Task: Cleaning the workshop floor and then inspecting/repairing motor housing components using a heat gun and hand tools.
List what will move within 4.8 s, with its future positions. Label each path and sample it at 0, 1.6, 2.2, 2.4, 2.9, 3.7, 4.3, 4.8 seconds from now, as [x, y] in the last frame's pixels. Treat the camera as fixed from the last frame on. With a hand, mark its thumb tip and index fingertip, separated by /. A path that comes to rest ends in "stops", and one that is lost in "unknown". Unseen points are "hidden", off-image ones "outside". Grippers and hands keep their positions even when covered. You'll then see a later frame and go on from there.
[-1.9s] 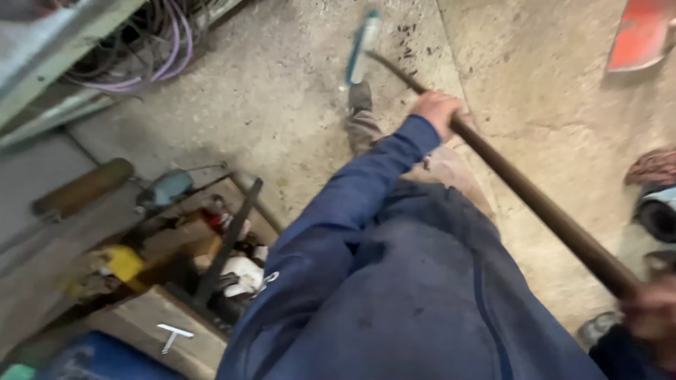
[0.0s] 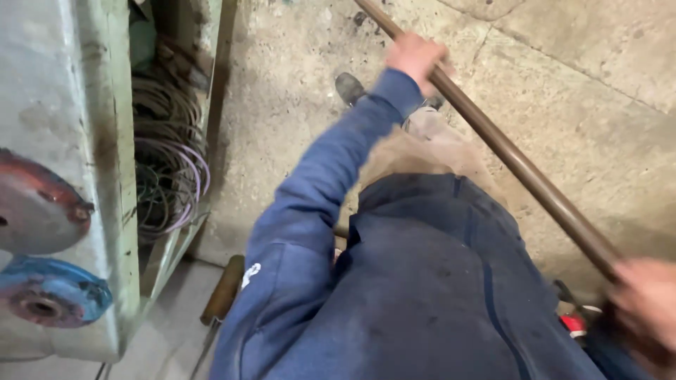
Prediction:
wooden-handled broom with teal head: [449, 90] [532, 89] [570, 7] outside [537, 89] [460, 168] [408, 181] [551, 1]
left hand: [444, 63]/[439, 61] [579, 146]/[592, 112] outside outside/[671, 159] outside outside outside [567, 201]/[539, 194]
right hand: [618, 280]/[625, 275] [608, 113]/outside [478, 23]/[489, 10] outside [468, 120]/[467, 111] [422, 136]/[429, 132] [360, 156]/[372, 152] [493, 19]/[496, 1]

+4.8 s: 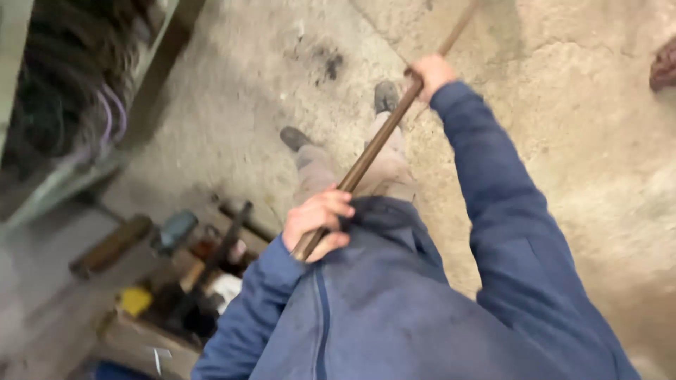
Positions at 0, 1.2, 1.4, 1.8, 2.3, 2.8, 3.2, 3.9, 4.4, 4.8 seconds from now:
wooden-handled broom with teal head: [412, 93] [318, 140] [297, 115] [315, 171] [333, 185] [668, 35] outside outside outside outside
red shovel with wooden handle: outside outside outside outside outside outside outside outside [483, 96] [362, 199]
left hand: [345, 250]/[330, 239] outside [342, 313]/[332, 307] outside outside [484, 267]/[478, 243] [616, 153]/[600, 126] outside [655, 201]/[621, 186] [388, 285]/[381, 294]
right hand: [397, 90]/[403, 76] [314, 159]/[303, 151] [297, 132]/[282, 114] [318, 187]/[318, 175] [329, 182]/[331, 171] [658, 15]/[629, 27] outside outside outside outside

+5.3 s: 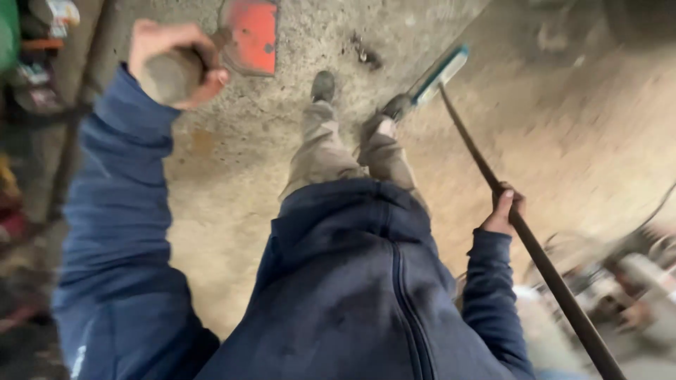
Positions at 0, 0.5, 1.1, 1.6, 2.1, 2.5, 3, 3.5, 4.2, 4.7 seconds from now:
wooden-handled broom with teal head: [488, 175] [430, 157] [442, 107] [323, 36] [343, 56] [314, 44] [366, 124] [438, 141] [373, 111] [288, 57]
red shovel with wooden handle: [203, 55] [181, 53] [166, 52] [175, 49] [184, 64] [168, 46] [161, 37] [161, 23] [164, 40] [184, 54]
left hand: [220, 72]/[203, 69] [190, 43]/[176, 19] [137, 57]/[144, 22] [131, 11]/outside [132, 19]/outside [113, 10]/outside [63, 53]/[90, 24] [80, 43]/[109, 26] [151, 31]/[146, 2] [164, 36]/[160, 10]
right hand: [511, 195]/[506, 194] [420, 180]/[433, 175] [427, 134]/[438, 138] [311, 69]/[325, 70] [329, 90]/[341, 91] [302, 79]/[313, 82] [349, 131]/[358, 132] [415, 161]/[424, 168] [349, 133]/[358, 137] [265, 87]/[277, 91]

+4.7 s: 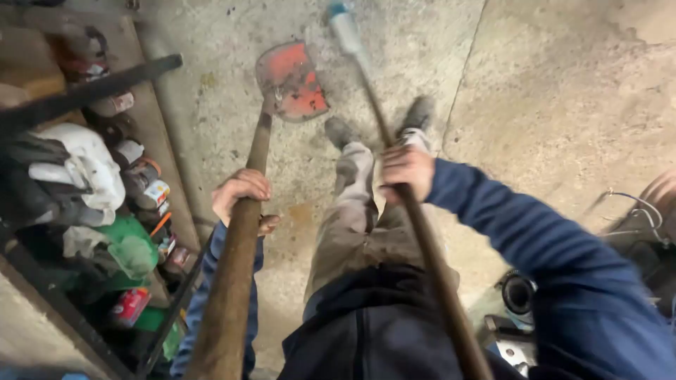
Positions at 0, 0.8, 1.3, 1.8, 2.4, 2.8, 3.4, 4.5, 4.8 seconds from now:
wooden-handled broom with teal head: [387, 139] [459, 92] [319, 175] [329, 154] [329, 169] [403, 26] outside outside outside
red shovel with wooden handle: [255, 169] [272, 220] [285, 240] [297, 232] [283, 230] [222, 212] [212, 214] [207, 218] [207, 218]
left hand: [279, 219]/[258, 196] [271, 278]/[255, 262] [251, 301]/[243, 290] [259, 297]/[247, 288] [227, 312]/[223, 313] [175, 292]/[173, 295] [139, 281]/[155, 282] [63, 173]/[58, 124] outside
right hand: [383, 187]/[398, 183] [456, 136]/[470, 132] [337, 209]/[337, 205] [337, 204]/[338, 199] [336, 215]/[345, 204] outside outside unknown

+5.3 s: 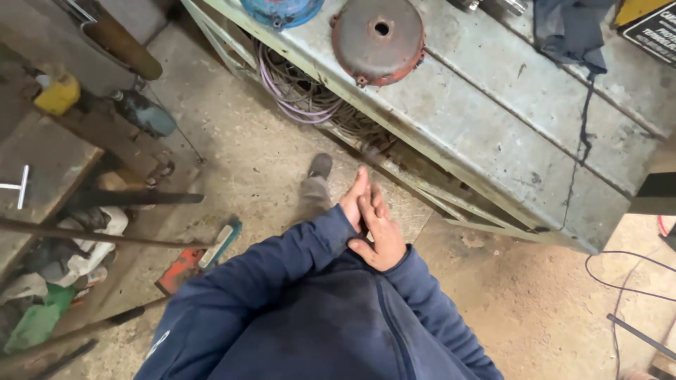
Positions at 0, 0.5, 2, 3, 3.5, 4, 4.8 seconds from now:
grey and red round motor end cover: [378, 38] [378, 38] [431, 78] [424, 84] [433, 78] [432, 71] [429, 79]
left hand: [361, 169]/[371, 200] [377, 70]/[376, 42] [424, 108]/[432, 81] [392, 117]/[395, 76] [358, 57]/[359, 58] [344, 68]/[348, 75] outside
right hand: [350, 242]/[365, 197] [359, 137]/[365, 120] [445, 147]/[447, 141] [423, 104]/[450, 72] [382, 112]/[384, 86] [402, 74]/[418, 47] [428, 71]/[461, 60]

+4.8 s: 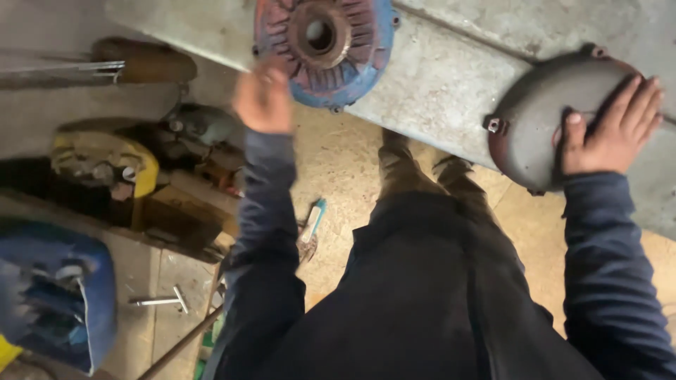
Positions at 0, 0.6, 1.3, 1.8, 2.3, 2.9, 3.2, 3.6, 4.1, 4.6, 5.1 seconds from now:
grey and red round motor end cover: [570, 122] [567, 120] [567, 120] [567, 120] [573, 118] [560, 118] [570, 135] [595, 140] [588, 139] [657, 122] [623, 153]
left hand: [283, 73]/[273, 58] [316, 37]/outside [359, 41]/outside [472, 158]/[485, 104] [515, 166]/[552, 103] [537, 130]/[558, 53] [555, 127]/[554, 72] [573, 149]/[600, 87] [557, 146]/[641, 86] [617, 122]/outside [619, 146]/[643, 126]
right hand: [571, 112]/[637, 79] [565, 111]/[633, 77] [566, 111]/[633, 77] [567, 113]/[632, 78] [548, 133]/[601, 97] [587, 230]/[591, 218] [591, 236]/[595, 225] [625, 220]/[625, 209] [617, 233]/[620, 222] [607, 224]/[635, 197] [612, 207]/outside

